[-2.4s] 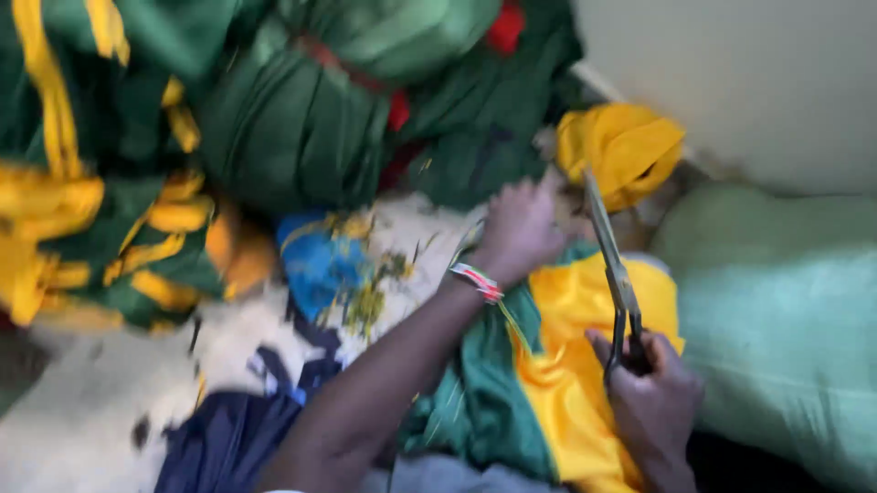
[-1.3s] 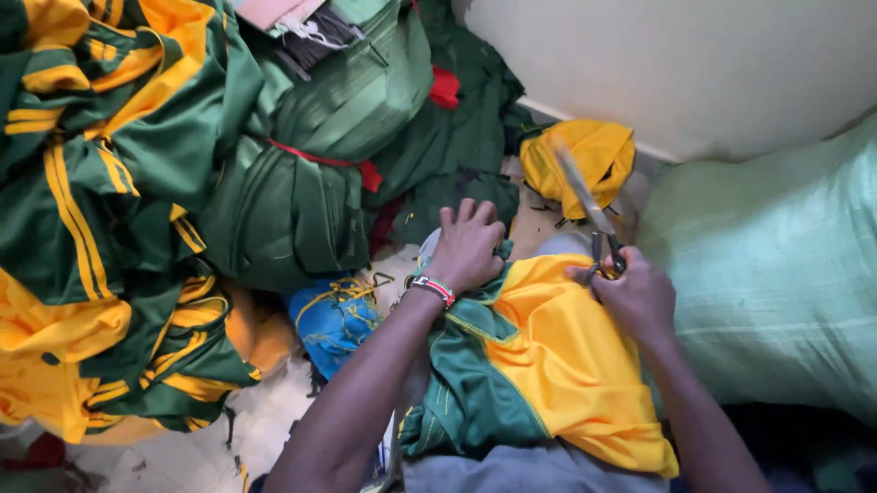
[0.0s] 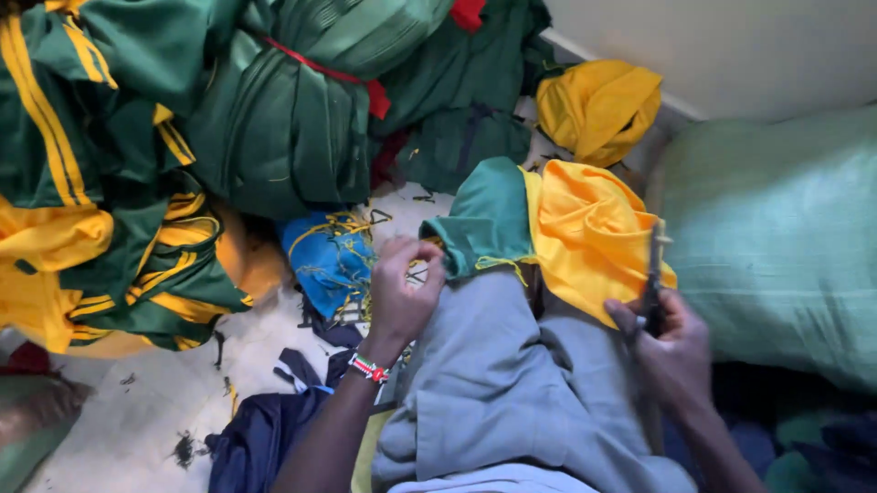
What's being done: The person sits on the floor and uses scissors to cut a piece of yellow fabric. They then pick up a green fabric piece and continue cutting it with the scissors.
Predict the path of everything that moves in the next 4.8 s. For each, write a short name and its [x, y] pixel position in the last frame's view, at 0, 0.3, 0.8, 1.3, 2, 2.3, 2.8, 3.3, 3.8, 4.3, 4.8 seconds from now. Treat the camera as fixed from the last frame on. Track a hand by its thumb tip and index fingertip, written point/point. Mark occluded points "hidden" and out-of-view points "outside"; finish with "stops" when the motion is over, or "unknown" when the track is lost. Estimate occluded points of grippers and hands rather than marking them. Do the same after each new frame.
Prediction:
large metal scissors with black handles: [652, 281] [612, 249] [629, 240] [633, 249] [641, 250] [630, 242] [588, 221] [592, 226] [574, 220] [596, 240] [589, 238]
green and yellow garment: [555, 230] [551, 236] [552, 231] [561, 239] [592, 245] [573, 232] [551, 212] [554, 217] [553, 214] [547, 211] [543, 211]
left hand: [443, 263]/[441, 265] [474, 244]/[470, 254] [469, 266]/[480, 239] [445, 238]/[439, 234] [529, 235]/[506, 191] [506, 226]/[492, 199] [442, 217]/[436, 194] [471, 222]/[473, 219] [459, 219]/[458, 215] [451, 220]/[452, 213] [432, 233]/[433, 235]
right hand: [612, 312]/[626, 310] [590, 299]/[614, 310] [602, 295]/[624, 306] [609, 310]/[630, 324] [623, 304]/[646, 313] [616, 294]/[640, 300] [587, 274]/[612, 276] [586, 273]/[611, 276] [596, 279]/[612, 273] [629, 301]/[658, 276] [624, 300]/[660, 283]

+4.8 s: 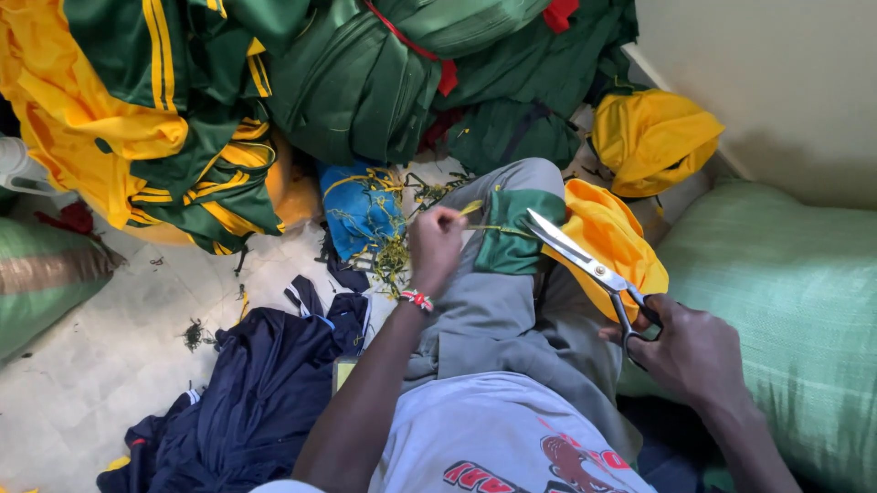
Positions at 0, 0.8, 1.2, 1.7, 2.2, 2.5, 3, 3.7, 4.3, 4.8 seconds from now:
large metal scissors with black handles: [602, 274] [590, 269] [583, 257] [579, 254] [560, 251] [563, 244] [582, 262] [562, 253] [569, 267] [589, 250]
left hand: [461, 223]/[461, 225] [499, 232]/[500, 236] [485, 222]/[490, 226] [484, 224]/[486, 223] [485, 220]/[488, 226] [482, 225]/[487, 226] [482, 231]/[490, 229] [479, 232]/[486, 230] [475, 228]/[479, 226] [424, 230]/[428, 227]
right hand: [614, 339]/[651, 333] [601, 337]/[654, 322] [614, 321]/[646, 296] [619, 315]/[642, 284] [600, 304]/[614, 277] [592, 300]/[607, 284] [598, 323]/[645, 312] [604, 309]/[620, 286] [600, 324]/[633, 301] [594, 312]/[624, 308]

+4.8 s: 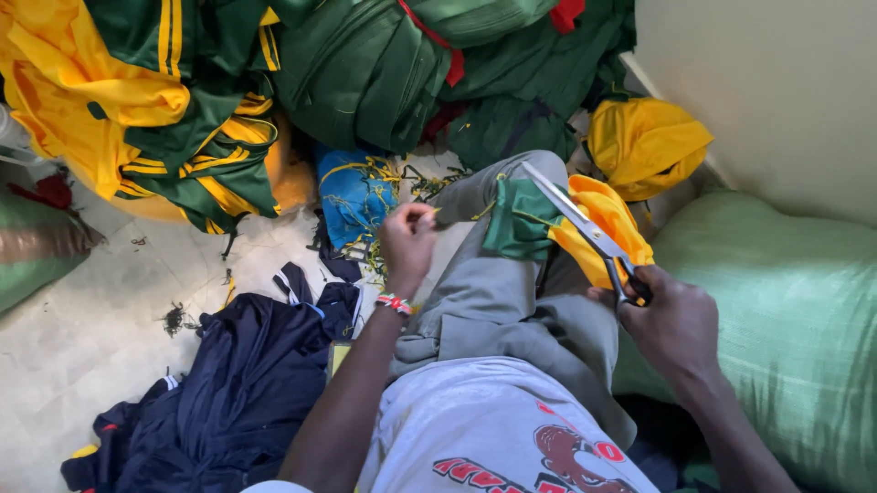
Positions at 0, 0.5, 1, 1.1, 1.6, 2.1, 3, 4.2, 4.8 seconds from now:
large metal scissors with black handles: [598, 238] [572, 225] [636, 181] [646, 175] [636, 188] [625, 184] [617, 177] stops
green and yellow garment: [565, 223] [555, 213] [621, 231] [618, 231] [628, 249] [615, 249] [609, 244] [601, 242] [596, 247]
left hand: [431, 218]/[435, 215] [488, 231]/[474, 220] [560, 211]/[583, 157] [564, 206]/[590, 155] [564, 233]/[578, 215] [539, 215]/[544, 220] [536, 254]/[523, 244] [529, 227]/[527, 218] [508, 202]/[516, 211]
right hand: [602, 300]/[631, 296] [564, 287]/[586, 286] [580, 240]/[597, 248] [591, 239]/[606, 250] [579, 229]/[591, 241] [575, 221]/[589, 232] [568, 219]/[582, 229] stops

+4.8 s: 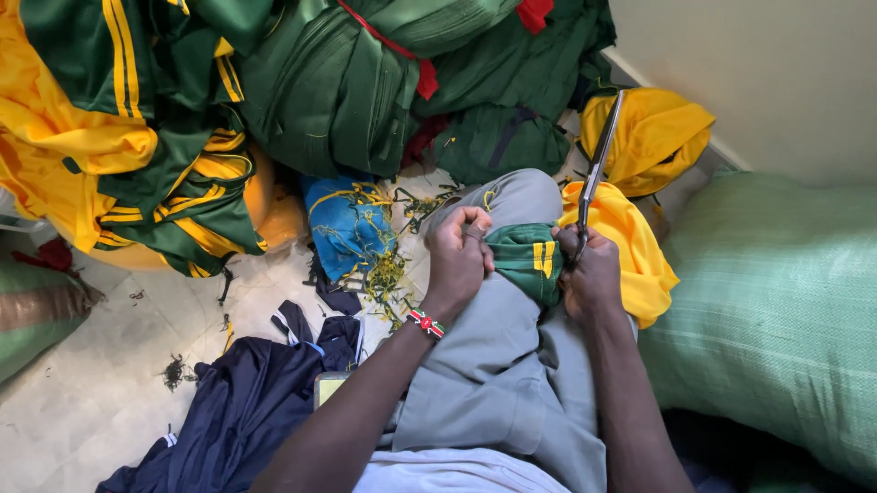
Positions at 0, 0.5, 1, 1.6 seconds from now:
large metal scissors with black handles: [592, 181] [593, 178] [611, 224] [595, 282]
left hand: [484, 218]/[493, 226] [507, 229]/[509, 232] [485, 227]/[493, 229] [493, 227]/[497, 230]
right hand: [549, 223]/[566, 236] [549, 223]/[564, 235] [607, 294]/[642, 289] [622, 350]/[656, 337]

